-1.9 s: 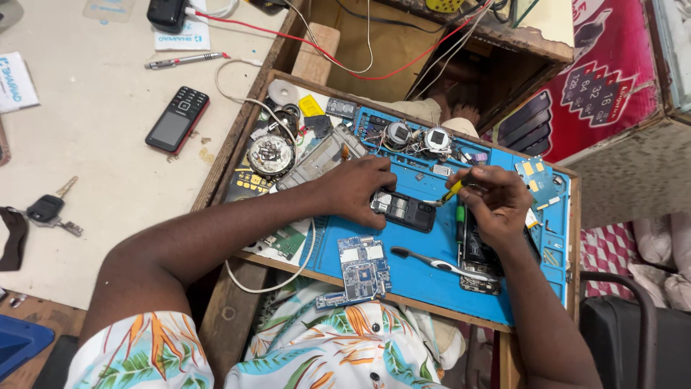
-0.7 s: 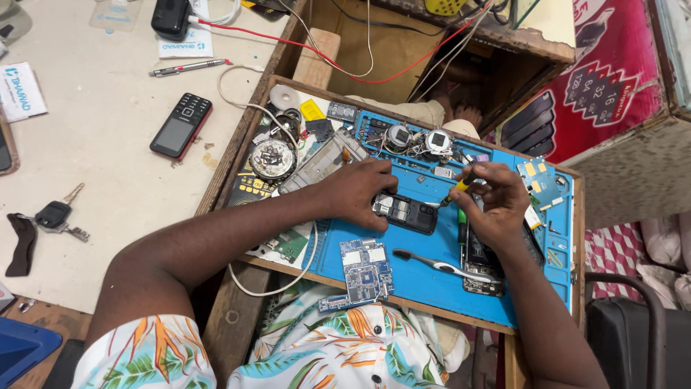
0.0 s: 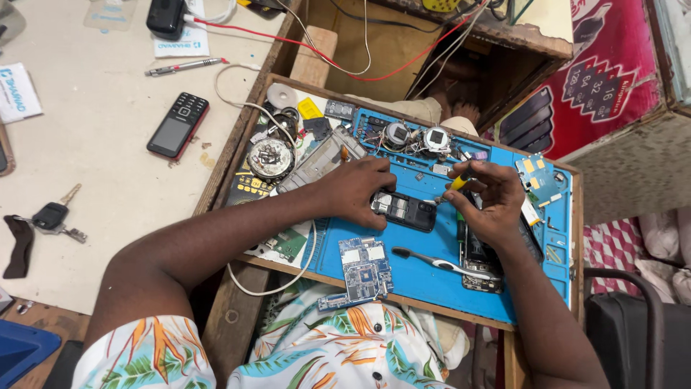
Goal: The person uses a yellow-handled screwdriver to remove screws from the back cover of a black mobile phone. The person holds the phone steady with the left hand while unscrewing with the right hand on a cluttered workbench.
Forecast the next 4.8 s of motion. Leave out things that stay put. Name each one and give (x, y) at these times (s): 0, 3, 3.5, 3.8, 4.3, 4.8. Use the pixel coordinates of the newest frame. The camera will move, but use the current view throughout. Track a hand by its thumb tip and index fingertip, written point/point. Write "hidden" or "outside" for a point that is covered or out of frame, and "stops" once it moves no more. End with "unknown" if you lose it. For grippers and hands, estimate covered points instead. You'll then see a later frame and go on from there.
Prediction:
black phone with open back: (403, 211) (415, 208) (421, 207) (416, 212) (415, 219) (406, 225)
right hand: (450, 197)/(474, 168) (443, 213)/(456, 180) (445, 219)/(450, 187) (444, 215)/(452, 189) (455, 197)/(473, 167) (453, 195)/(475, 172)

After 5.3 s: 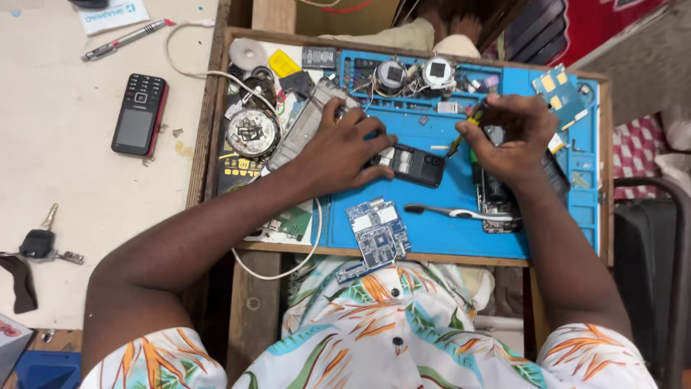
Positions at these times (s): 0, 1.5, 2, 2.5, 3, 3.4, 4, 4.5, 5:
yellow-handled screwdriver: (468, 125) (466, 143) (465, 137) (462, 139) (464, 140) (455, 143) (465, 136) stops
right hand: (465, 129)/(498, 103) (470, 141)/(490, 130) (463, 143)/(483, 119) (466, 143)/(479, 121) (464, 147)/(483, 121) (460, 151)/(473, 127) (454, 149)/(478, 122) (463, 141)/(479, 119) (458, 145)/(478, 120)

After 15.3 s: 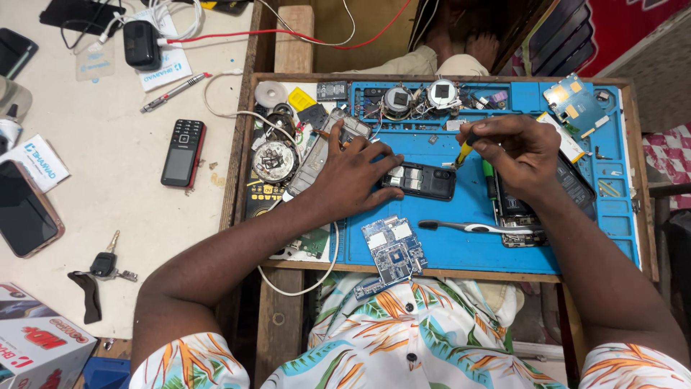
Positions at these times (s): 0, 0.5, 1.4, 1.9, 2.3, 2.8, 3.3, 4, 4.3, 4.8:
yellow-handled screwdriver: (466, 148) (468, 149) (463, 151) (464, 153) (465, 144) (469, 144) (466, 143) (469, 155) (468, 161) (492, 182)
left hand: (401, 195)/(398, 159) (400, 196)/(397, 160) (401, 198)/(397, 162) (400, 198)/(397, 161) (400, 199)/(396, 163) (399, 199)/(397, 163) (399, 202)/(392, 166) (398, 202)/(386, 169) (398, 202)/(384, 169) (397, 201)/(379, 169)
right hand: (479, 144)/(479, 132) (472, 145)/(484, 132) (478, 146)/(472, 139) (481, 147)/(476, 140) (461, 157)/(476, 128) (472, 151)/(484, 125) (470, 148)/(478, 122) (473, 158)/(487, 131) (472, 168)/(486, 141) (500, 195)/(534, 172)

